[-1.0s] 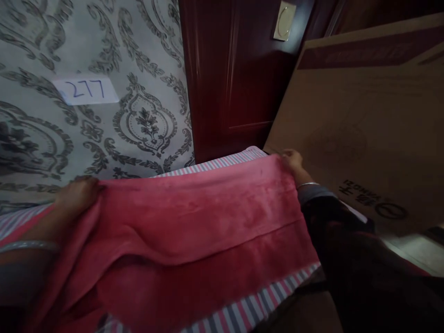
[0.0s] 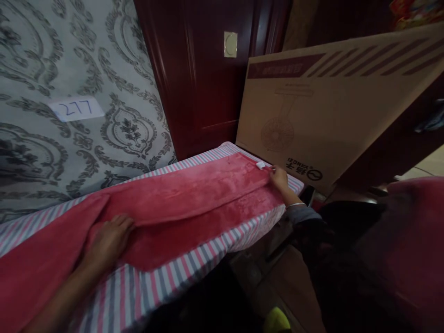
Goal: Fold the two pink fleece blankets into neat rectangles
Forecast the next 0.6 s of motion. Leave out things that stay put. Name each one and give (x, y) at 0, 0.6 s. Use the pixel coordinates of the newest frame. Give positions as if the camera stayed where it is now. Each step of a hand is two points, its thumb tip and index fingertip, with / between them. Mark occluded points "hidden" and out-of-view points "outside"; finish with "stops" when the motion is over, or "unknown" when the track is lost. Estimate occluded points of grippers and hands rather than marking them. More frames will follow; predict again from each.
left hand: (129, 224)/(134, 227) (124, 251)/(127, 250)
right hand: (270, 172)/(268, 169) (282, 192)/(283, 191)

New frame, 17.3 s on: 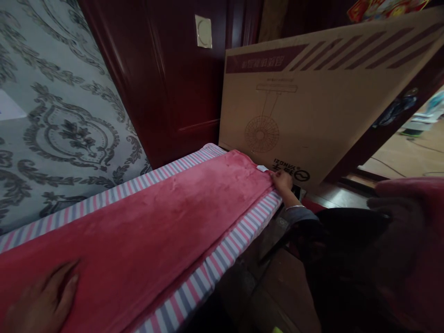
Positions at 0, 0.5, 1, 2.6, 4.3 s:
pink fleece blanket: (135, 245) (129, 245) (124, 249) (154, 225) (124, 238)
right hand: (273, 175)/(273, 175) (271, 173)/(272, 169) (251, 186)/(257, 180) (232, 148)/(230, 142) (225, 169)/(229, 164)

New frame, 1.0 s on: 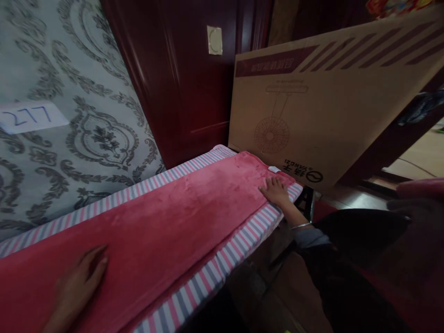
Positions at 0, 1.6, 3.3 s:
pink fleece blanket: (142, 239) (167, 220) (142, 230)
left hand: (101, 250)/(104, 243) (233, 214)/(237, 200) (234, 217)/(240, 203)
right hand: (260, 186)/(266, 180) (240, 148)/(239, 143) (234, 169)/(237, 164)

